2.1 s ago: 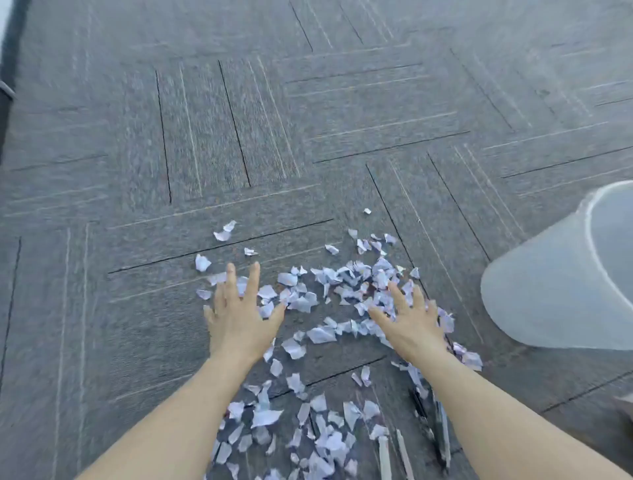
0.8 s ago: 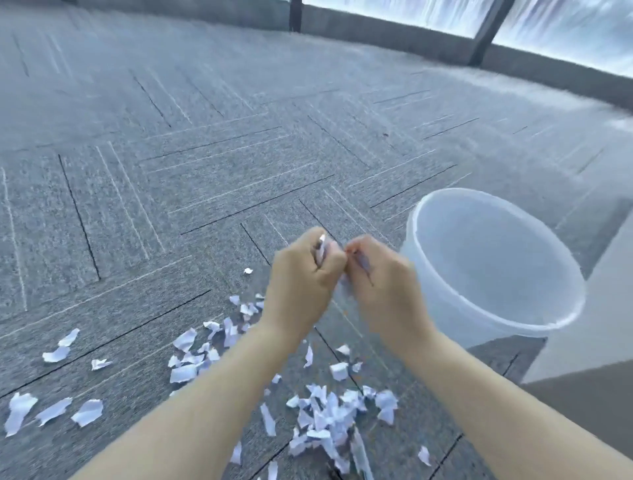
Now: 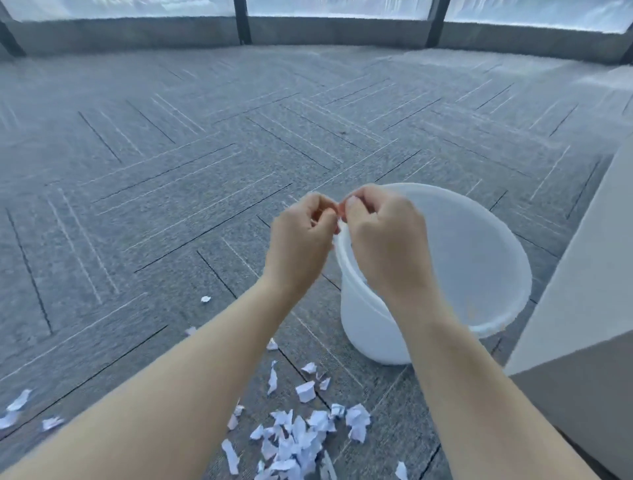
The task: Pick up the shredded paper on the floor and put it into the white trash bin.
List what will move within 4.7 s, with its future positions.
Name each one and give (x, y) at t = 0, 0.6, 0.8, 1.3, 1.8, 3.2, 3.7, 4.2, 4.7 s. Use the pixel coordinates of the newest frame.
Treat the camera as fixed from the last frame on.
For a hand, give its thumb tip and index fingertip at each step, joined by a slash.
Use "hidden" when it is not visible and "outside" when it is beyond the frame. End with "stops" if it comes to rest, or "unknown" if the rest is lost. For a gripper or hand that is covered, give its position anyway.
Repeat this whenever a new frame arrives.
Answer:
handful of shredded white paper: (145, 397) (145, 397) (150, 399) (157, 401) (142, 426) (160, 441) (183, 353) (423, 230) (403, 302)
left hand: (329, 213)/(342, 220) (21, 441)/outside (10, 432)/outside (27, 415)/(11, 416) (8, 437)/(29, 425) (152, 446)/(150, 431) (160, 356)/(151, 398) (395, 204)/(393, 232) (325, 223)/(341, 235)
right hand: (356, 196)/(344, 214) (190, 334)/(195, 300) (170, 344)/(173, 312) (198, 338)/(205, 313) (151, 347)/(155, 319) (189, 442)/(168, 439) (181, 341)/(196, 360) (423, 226)/(425, 245) (395, 258)/(412, 229)

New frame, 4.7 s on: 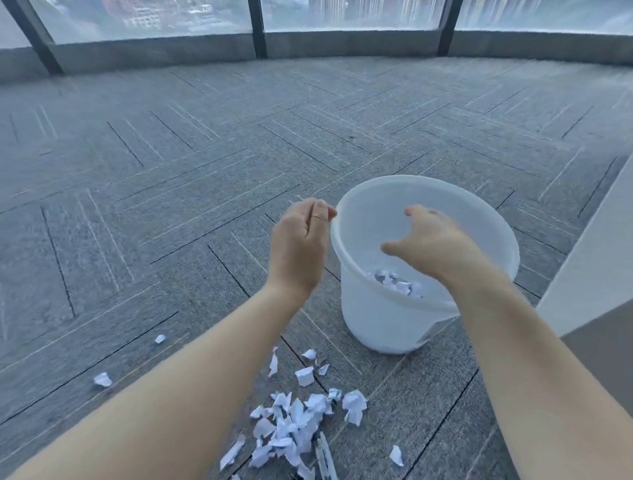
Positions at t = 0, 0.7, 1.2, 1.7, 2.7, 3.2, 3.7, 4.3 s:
handful of shredded white paper: (289, 426) (284, 427) (258, 431) (268, 441) (407, 276) hidden hidden hidden
left hand: (320, 203)/(336, 216) (190, 469)/(157, 430) (252, 457)/(231, 395) (248, 444)/(239, 454) (424, 189)/(426, 214) (183, 314)/(204, 322) (76, 440)/(62, 413) (59, 476)/(44, 447)
right hand: (389, 241)/(407, 216) (259, 425)/(272, 371) (246, 447)/(248, 402) (266, 438)/(268, 437) (440, 212)/(439, 203) (213, 318)/(200, 316) (225, 356)/(233, 332) (129, 378)/(129, 345)

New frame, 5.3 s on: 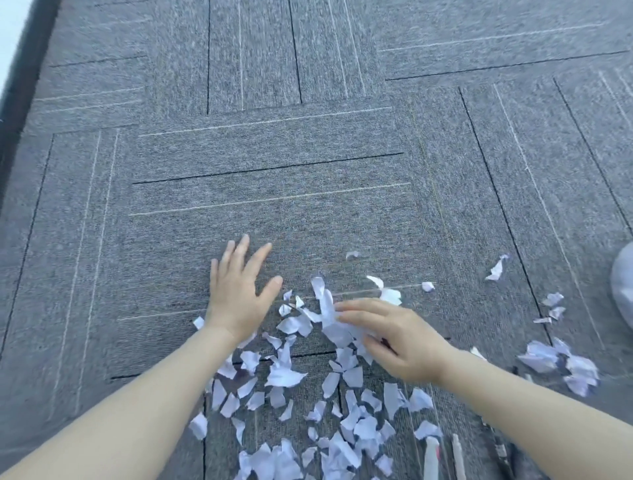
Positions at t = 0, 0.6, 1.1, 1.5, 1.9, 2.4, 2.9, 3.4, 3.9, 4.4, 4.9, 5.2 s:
handful of shredded white paper: (321, 371) (317, 382) (317, 390) (319, 346) (374, 297) hidden outside hidden hidden hidden hidden hidden
handful of shredded white paper: hidden hidden hidden hidden hidden hidden hidden (593, 375) (549, 343) (483, 342) (444, 353) (445, 358)
left hand: (279, 276)/(271, 244) (255, 389)/(222, 330) (339, 475)/(296, 378) (299, 365)/(299, 351) (383, 311)/(363, 308) unknown
right hand: (362, 332)/(336, 314) (340, 401)/(333, 323) (319, 444)/(311, 355) (351, 359)/(334, 350) (389, 312)/(380, 324) unknown

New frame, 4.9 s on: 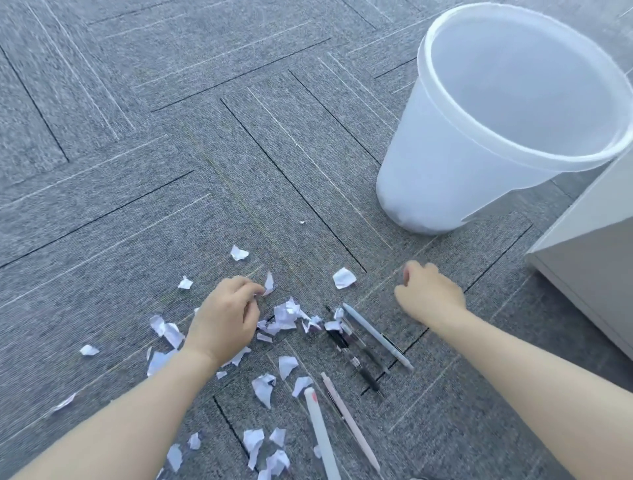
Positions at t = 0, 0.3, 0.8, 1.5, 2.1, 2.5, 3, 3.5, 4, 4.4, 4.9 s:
handful of shredded white paper: (282, 317) (284, 321) (289, 336) (301, 343) (300, 343) (282, 366) (284, 366) (209, 378) (216, 400) (201, 399) (202, 372)
left hand: (252, 300)/(260, 291) (253, 319)/(251, 300) (309, 333)/(312, 302) (324, 342)/(313, 318) (309, 322)/(299, 303) (260, 328)/(267, 331) (291, 367)/(283, 355) (202, 379)/(176, 335) (208, 438)/(210, 369) outside/(166, 416) (216, 372)/(194, 303)
right hand: (403, 284)/(407, 277) (381, 303)/(375, 292) (328, 282)/(325, 282) (328, 306)/(331, 308) (352, 342)/(340, 342) (330, 346)/(331, 353) (315, 368)/(305, 359) (288, 406)/(276, 348) (250, 393)/(245, 368) (202, 451)/(210, 379) (209, 406)/(224, 345)

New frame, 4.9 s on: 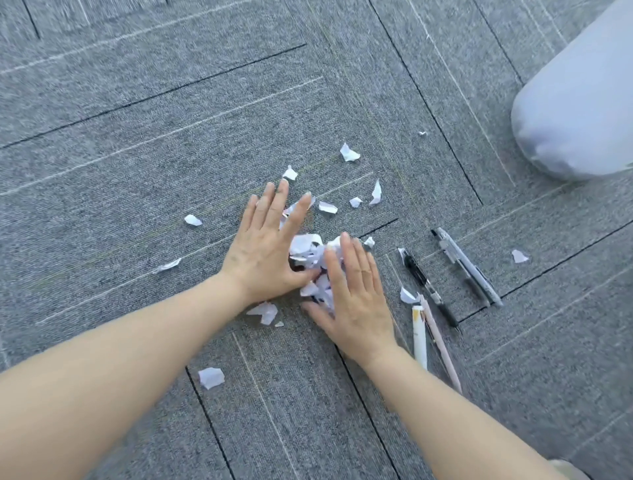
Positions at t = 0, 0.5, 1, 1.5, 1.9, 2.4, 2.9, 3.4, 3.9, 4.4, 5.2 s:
handful of shredded white paper: (313, 262) (317, 258) (465, 134) outside hidden hidden hidden hidden hidden hidden hidden
small bunch of white paper scraps: hidden hidden hidden hidden outside (542, 230) (518, 247) (423, 291) (391, 311) (385, 343) (365, 248)
small bunch of white paper scraps: hidden hidden hidden hidden hidden (370, 305) (370, 305) (370, 305) (364, 307) (378, 306) (270, 313)
left hand: (318, 268)/(306, 193) (317, 243)/(305, 241) (457, 102)/(412, 138) outside outside (410, 243)/(403, 228) (434, 260)/(424, 243) (403, 248)/(402, 247) (365, 326)/(365, 293) (383, 303)/(380, 299) (280, 269)/(271, 268)
right hand: (306, 298)/(331, 242) (329, 244)/(327, 248) (458, 133)/(463, 144) outside outside (529, 244)/(525, 231) (510, 247)/(510, 251) (412, 289)/(417, 282) (400, 314)/(388, 309) (406, 357)/(391, 352) (355, 233)/(361, 237)

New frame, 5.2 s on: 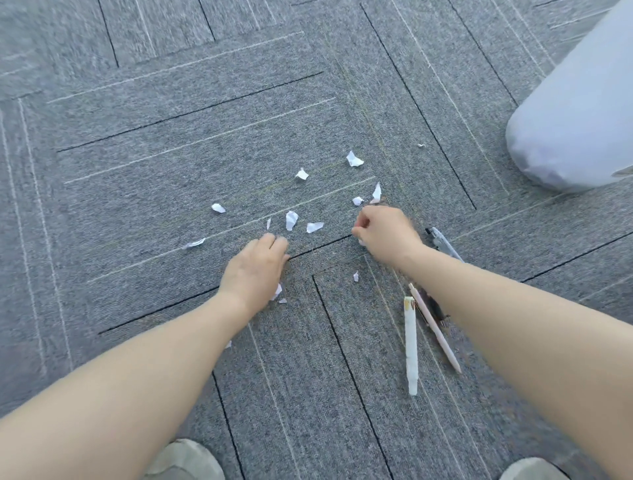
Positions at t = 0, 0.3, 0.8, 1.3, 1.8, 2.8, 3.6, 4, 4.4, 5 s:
small bunch of white paper scraps: (361, 238) (353, 275) (345, 273) (316, 240) (424, 113) hidden hidden hidden hidden hidden
small bunch of white paper scraps: (275, 287) (273, 290) (272, 287) (287, 218) (379, 115) hidden hidden hidden hidden hidden
small bunch of white paper scraps: (374, 194) (374, 194) (374, 194) (374, 194) (374, 194) (374, 194) (356, 187) (355, 161) (332, 175) (302, 190)
small bunch of white paper scraps: (218, 208) (218, 208) (218, 208) (218, 208) (218, 208) (218, 208) (218, 208) (218, 207) (222, 206) (195, 237)
left hand: (286, 253)/(279, 253) (273, 290)/(270, 281) (269, 296)/(271, 287) (300, 215)/(290, 204) (382, 109)/(379, 124) (457, 64)/(454, 78) (277, 218)/(271, 220) (213, 192)/(205, 194) (223, 198)/(227, 203) (212, 232)/(202, 227)
right hand: (355, 226)/(360, 231) (347, 282)/(350, 272) (337, 255)/(340, 262) (311, 222)/(312, 218) (409, 90)/(415, 99) (544, 36)/(541, 52) (358, 190)/(353, 192) (356, 155)/(358, 141) (329, 163)/(329, 168) (297, 178)/(300, 183)

